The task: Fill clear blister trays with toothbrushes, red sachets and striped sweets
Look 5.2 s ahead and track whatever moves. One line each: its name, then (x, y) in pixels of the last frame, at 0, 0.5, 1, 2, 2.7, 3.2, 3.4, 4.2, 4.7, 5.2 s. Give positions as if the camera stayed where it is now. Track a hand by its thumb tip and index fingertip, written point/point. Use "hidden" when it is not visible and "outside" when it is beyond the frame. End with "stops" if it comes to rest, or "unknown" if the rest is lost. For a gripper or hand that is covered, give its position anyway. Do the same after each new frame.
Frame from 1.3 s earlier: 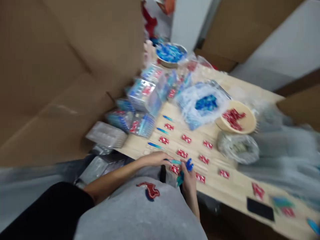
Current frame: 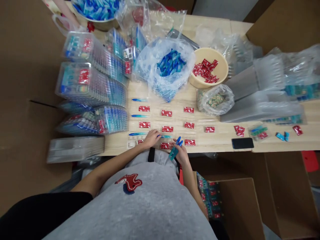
blue and teal toothbrush: (174, 148) (164, 135) (162, 132) (164, 120) stops
blue and teal toothbrush: (177, 150) (168, 146) (173, 143) (172, 140) (176, 130) (169, 116) (166, 102) (169, 105) stops
left hand: (161, 137)/(162, 138) (165, 140)/(165, 140) (161, 132)/(160, 129) (161, 122)/(163, 120) (174, 129)/(174, 131) (167, 114)/(167, 116) (161, 105)/(164, 104) (170, 111)/(168, 104) (179, 72)/(178, 67) unknown
right hand: (174, 143)/(174, 140) (167, 138)/(164, 135) (167, 138)/(168, 136) (171, 136)/(172, 134) (176, 128)/(173, 127) (171, 134)/(171, 134) (176, 138)/(175, 139) (174, 145)/(172, 141) (203, 138)/(198, 136) (201, 135)/(197, 134)

